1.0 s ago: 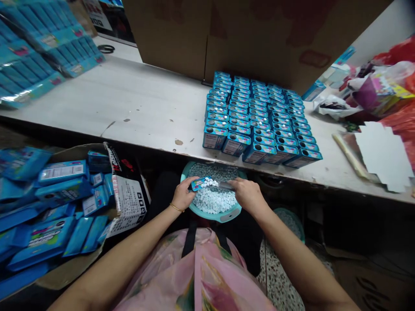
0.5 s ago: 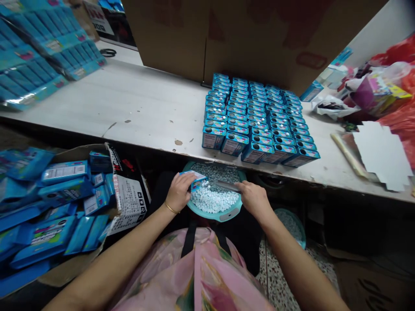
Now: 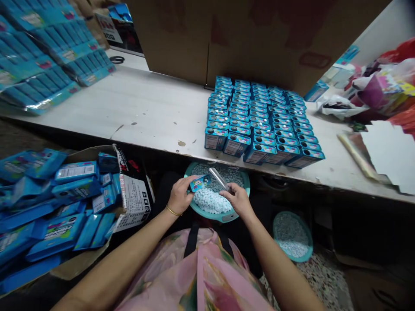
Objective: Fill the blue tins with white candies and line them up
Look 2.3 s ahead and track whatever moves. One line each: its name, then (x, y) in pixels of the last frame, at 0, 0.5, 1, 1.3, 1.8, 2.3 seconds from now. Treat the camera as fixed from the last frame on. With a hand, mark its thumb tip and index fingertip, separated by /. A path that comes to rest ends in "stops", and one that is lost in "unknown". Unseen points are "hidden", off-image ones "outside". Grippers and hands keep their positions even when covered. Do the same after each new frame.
metal scoop: (219, 179) (210, 173) (229, 170) (225, 186) (223, 186) (220, 191)
blue candy tin: (199, 183) (203, 181) (195, 176) (181, 137) (179, 124) (175, 126)
left hand: (193, 189)/(195, 177) (202, 197)/(203, 183) (191, 181)/(193, 168) (179, 142)/(176, 132) (182, 131)/(178, 122) (143, 134)/(140, 126)
right hand: (223, 193)/(224, 191) (205, 187)/(213, 173) (229, 183)/(228, 179) (231, 196)/(229, 191) (228, 196)/(227, 190) (227, 200)/(226, 194)

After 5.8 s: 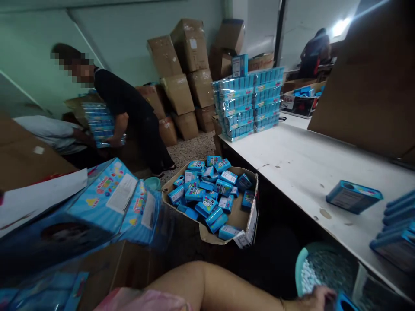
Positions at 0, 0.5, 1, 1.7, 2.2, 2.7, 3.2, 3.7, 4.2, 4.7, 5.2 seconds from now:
metal scoop: hidden (335, 292) outside outside outside (369, 310) outside outside (363, 309) outside outside
blue candy tin: hidden (318, 291) (309, 249) (355, 281) (357, 283) (323, 248) (351, 272) (360, 287) (333, 248) (343, 259) (363, 288)

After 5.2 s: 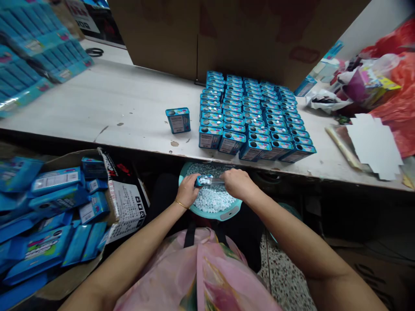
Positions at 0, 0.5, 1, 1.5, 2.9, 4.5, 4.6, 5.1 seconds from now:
metal scoop: (216, 181) (211, 188) (214, 181) (214, 183) (223, 193) (212, 191) (206, 175) (196, 186)
blue candy tin: (203, 181) (189, 177) (183, 177) (200, 182) (179, 122) (186, 109) stops
blue candy tin: hidden hidden hidden hidden hidden (64, 177) (127, 186) (200, 213)
left hand: (200, 186)/(202, 176) (190, 183)/(186, 174) (186, 182)/(181, 173) (198, 188)/(200, 178) (176, 125)/(177, 105) (72, 177)/(53, 172) (128, 190)/(113, 174) (200, 229)/(197, 194)
right hand: (229, 182)/(225, 182) (221, 190)/(216, 188) (226, 185)/(221, 184) (230, 185)/(225, 186) (241, 196)/(231, 194) (222, 194)/(218, 195) (208, 187)/(207, 186) (204, 199)/(202, 201)

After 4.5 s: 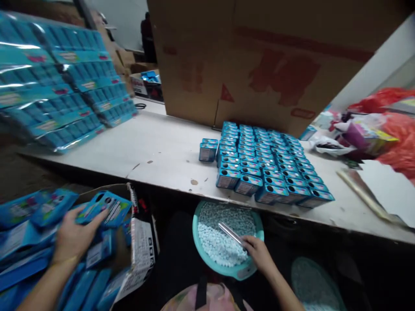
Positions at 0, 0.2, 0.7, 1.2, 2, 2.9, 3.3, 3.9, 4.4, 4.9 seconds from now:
metal scoop: (232, 235) (227, 217) (217, 228) (233, 229) (240, 226) (243, 221) (229, 228) (240, 224) (239, 223) (232, 232)
blue candy tin: (105, 210) (159, 225) (222, 264) (197, 235) (220, 224) (220, 221) (209, 217) (218, 219) (223, 223) (211, 217)
left hand: (112, 210)/(98, 205) (160, 229)/(149, 211) (226, 287)/(219, 239) (199, 241)/(194, 228) (219, 230)/(222, 217) (216, 230)/(220, 217) (204, 225)/(207, 214) (215, 227)/(215, 215) (217, 230)/(221, 219) (211, 225)/(209, 214)
right hand: (243, 241)/(239, 241) (229, 232)/(227, 229) (225, 245)/(222, 247) (240, 235)/(235, 232) (256, 228)/(248, 228) (264, 228)/(254, 224) (237, 232)/(231, 229) (256, 228)/(248, 227) (251, 227)/(246, 229) (244, 235)/(238, 232)

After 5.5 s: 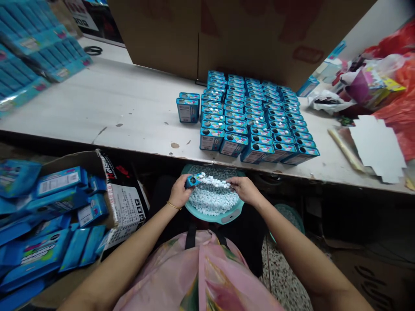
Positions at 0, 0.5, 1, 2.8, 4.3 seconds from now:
metal scoop: (217, 182) (213, 184) (215, 193) (204, 187) (230, 187)
blue candy tin: (194, 181) (201, 183) (192, 180) (179, 181) (175, 138)
left hand: (193, 186)/(193, 177) (196, 190)/(200, 179) (188, 187)/(190, 177) (181, 187)/(175, 178) (178, 143)/(173, 133)
right hand: (232, 185)/(224, 184) (229, 184)/(225, 186) (224, 193)/(219, 192) (214, 190)/(210, 189) (247, 191)/(238, 188)

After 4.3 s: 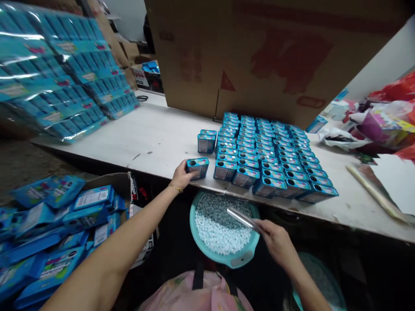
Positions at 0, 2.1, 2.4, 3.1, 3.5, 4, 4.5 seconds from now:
metal scoop: (244, 220) (237, 222) (228, 219) (234, 217) (235, 216) (224, 222) (231, 213)
blue candy tin: (197, 168) (207, 153) stops
blue candy tin: hidden (189, 250) (197, 242) (219, 215) (216, 214) (193, 209) (210, 212)
left hand: (198, 171)/(195, 163) (183, 255)/(188, 241) (192, 243)/(191, 229) (215, 221)/(220, 209) (212, 220)/(214, 209) (191, 214)/(189, 203) (207, 218)/(209, 206)
right hand: (262, 227)/(252, 223) (246, 226)/(242, 225) (229, 221)/(225, 217) (252, 224)/(243, 222) (255, 222)/(248, 222) (227, 225)/(223, 222) (247, 218)/(237, 217)

